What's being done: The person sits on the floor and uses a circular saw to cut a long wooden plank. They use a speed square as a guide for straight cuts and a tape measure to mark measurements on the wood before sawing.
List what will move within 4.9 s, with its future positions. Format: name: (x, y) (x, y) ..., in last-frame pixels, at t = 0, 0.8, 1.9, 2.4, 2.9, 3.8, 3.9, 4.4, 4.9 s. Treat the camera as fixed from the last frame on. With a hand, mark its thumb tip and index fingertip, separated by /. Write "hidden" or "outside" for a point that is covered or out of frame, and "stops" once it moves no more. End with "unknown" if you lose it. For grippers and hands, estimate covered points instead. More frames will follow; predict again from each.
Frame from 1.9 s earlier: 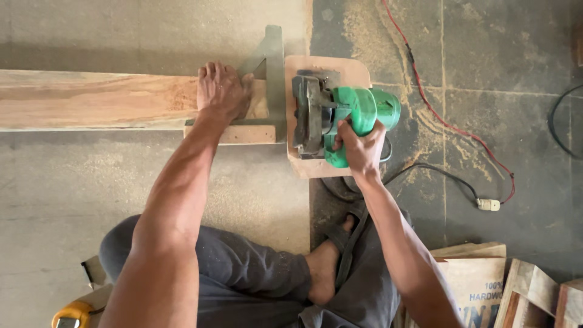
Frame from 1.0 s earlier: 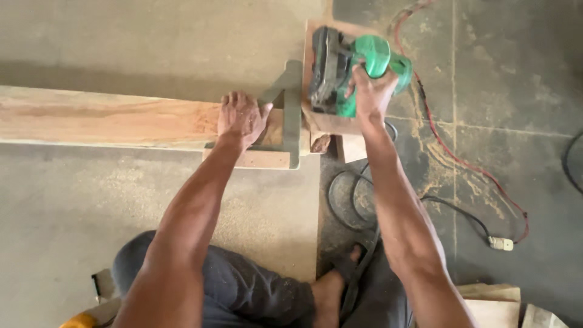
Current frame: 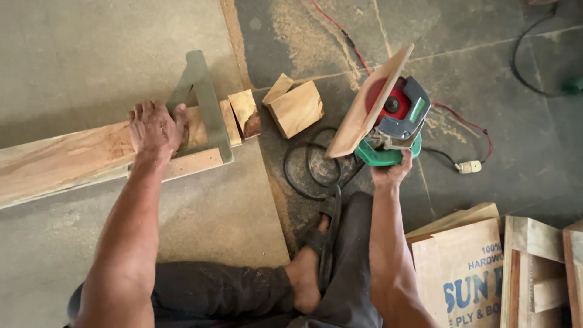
gray speed square with wooden fence: (200, 120) (193, 110) (198, 110) (193, 115) (193, 111) (186, 111) (185, 111) stops
small wooden offcut block: (244, 113) (235, 63) (250, 31) stops
left hand: (183, 107)/(162, 108) (177, 98)/(152, 89) (181, 97)/(159, 92) (176, 101)/(154, 96) (167, 115)/(158, 99) (150, 136)/(153, 110) (152, 136)/(153, 111) (159, 137)/(151, 112) (154, 130)/(148, 105)
right hand: (407, 143)/(400, 129) (246, 122)/(247, 103) (244, 154)/(243, 126) (228, 126)/(224, 97) (226, 122)/(232, 116) (216, 122)/(229, 120) (215, 122)/(228, 120) (215, 121)/(227, 119) (236, 144)/(237, 136)

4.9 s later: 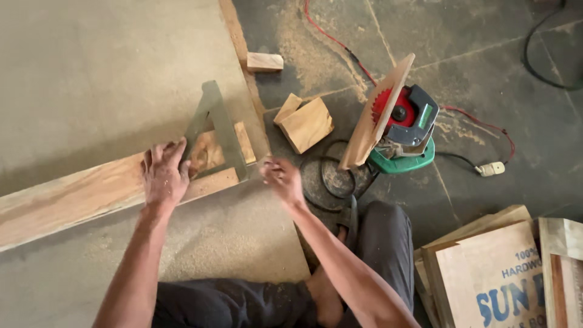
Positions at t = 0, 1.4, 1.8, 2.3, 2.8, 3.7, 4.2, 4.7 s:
green circular saw with wooden base: (396, 119) (338, 177) (304, 192) (296, 187) (293, 179) (312, 191) (297, 190) (292, 183)
gray speed square with wooden fence: (213, 140) (222, 151) stops
left hand: (189, 163)/(183, 141) (205, 132)/(187, 131) (206, 136)/(189, 142) (205, 136)/(189, 142) (205, 137)/(188, 142) (204, 141)/(187, 145) (204, 138)/(186, 142) (202, 136)/(185, 140)
right hand: (264, 169)/(264, 162) (360, 178)/(361, 162) (311, 204)/(313, 192) (303, 202)/(307, 198) (302, 195)/(304, 191) (314, 204)/(319, 196) (305, 207)/(306, 205) (304, 199)/(303, 200)

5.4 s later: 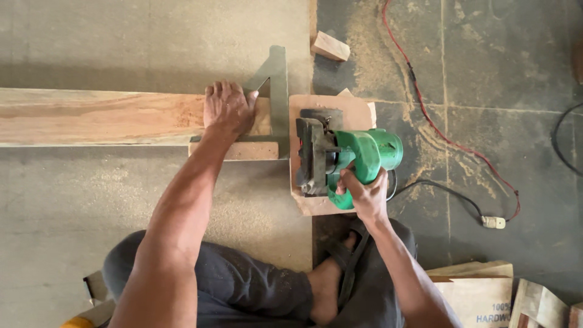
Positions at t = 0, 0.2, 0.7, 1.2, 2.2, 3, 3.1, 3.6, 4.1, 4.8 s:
green circular saw with wooden base: (341, 156) (340, 150) (340, 125) (339, 53) (346, 175) (341, 162) (341, 158) (340, 128) (353, 59) (441, 149)
right hand: (345, 171)/(344, 174) (345, 165)/(344, 168) (343, 133)/(345, 138) (348, 50)/(352, 42) (356, 191)/(354, 184) (349, 182)/(347, 183) (348, 177)/(346, 179) (347, 140)/(345, 137) (360, 75)/(364, 65) (457, 183)/(455, 165)

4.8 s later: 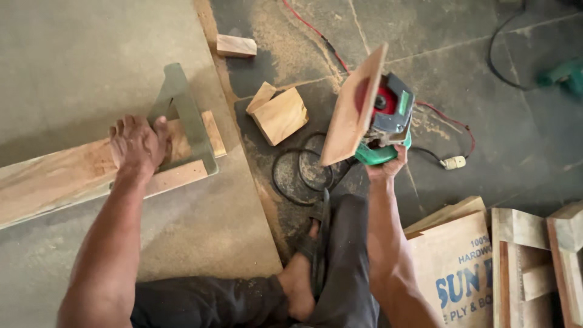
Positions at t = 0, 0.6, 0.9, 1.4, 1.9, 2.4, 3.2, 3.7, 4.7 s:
long wooden plank: (91, 171) (91, 171) (91, 171) (91, 171) (91, 171) (91, 171) (91, 171) (8, 193) (120, 211)
gray speed square with wooden fence: (180, 132) (178, 131) (174, 131) (175, 129) (176, 129) (173, 130) (26, 320) outside outside
left hand: (164, 119)/(145, 122) (159, 115)/(137, 109) stops
right hand: (397, 140)/(392, 123) (334, 180)/(329, 175) (210, 129)/(207, 101) (230, 156)/(234, 131) (227, 136)/(236, 110) (222, 169)/(228, 140) (229, 173)/(239, 141) (220, 164)/(196, 113) (320, 289)/(317, 265)

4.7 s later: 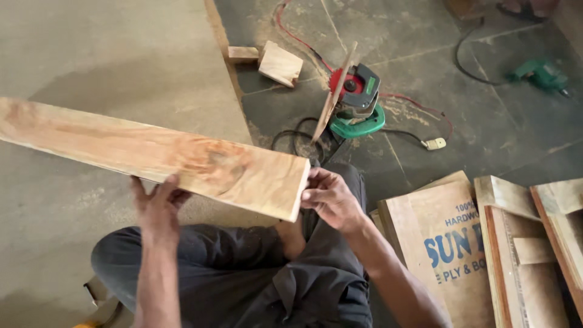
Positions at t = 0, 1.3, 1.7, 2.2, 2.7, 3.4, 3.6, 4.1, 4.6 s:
long wooden plank: (155, 153) (134, 190) (154, 178) (153, 170) (136, 149) (141, 128) (154, 126) (148, 128) (143, 127)
small black and white pen: (91, 293) (91, 293) (91, 293) (91, 293) (91, 293) (91, 293) (91, 293) (98, 275) (73, 266)
left hand: (172, 179)/(133, 168) (123, 152)/(65, 156) (155, 176)/(98, 147) (176, 158)/(125, 130) (127, 161)/(141, 122) (103, 237)/(82, 219) (73, 293)/(50, 279) (98, 281)/(92, 278) (82, 264)/(79, 269)
right hand: (306, 194)/(304, 177) (262, 264)/(247, 251) (205, 317)/(194, 272) (222, 292)/(210, 272) (236, 178)/(233, 149) (246, 143)/(237, 112) (229, 158)/(229, 120) (229, 166)/(222, 147) (260, 97)/(268, 82)

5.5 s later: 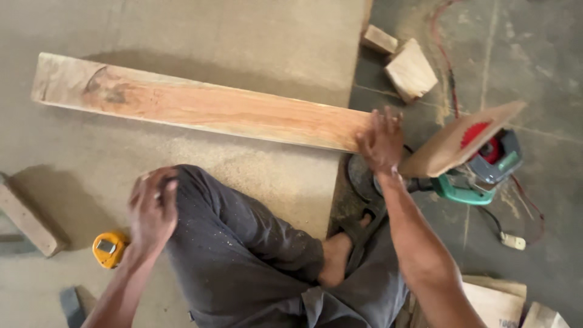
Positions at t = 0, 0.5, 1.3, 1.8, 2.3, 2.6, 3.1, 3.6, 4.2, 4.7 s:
long wooden plank: (210, 107) (221, 116) (221, 124) stops
yellow tape measure: (109, 249) (115, 240) (272, 254) (294, 250) (407, 220) (361, 179) (336, 159) (336, 158) (374, 163) (379, 164)
small black and white pen: (158, 193) (96, 232) (213, 263) hidden hidden hidden (184, 122) (184, 121) (172, 121) (171, 124)
left hand: (170, 182)/(169, 173) (128, 244)/(108, 218) (211, 245)/(220, 231) (279, 238)/(266, 230) (45, 114)/(43, 115) (164, 109)/(171, 106) (187, 105)/(191, 99) (188, 106)/(190, 100) (172, 110)/(179, 118) (157, 101)/(178, 120)
right hand: (357, 130)/(373, 108) (342, 169)/(354, 141) (263, 255)/(265, 239) (284, 257)/(291, 232) (387, 211)/(390, 207) (352, 172)/(355, 173) (328, 154)/(334, 160) (327, 155)/(336, 160) (352, 157)/(374, 156) (356, 157)/(382, 150)

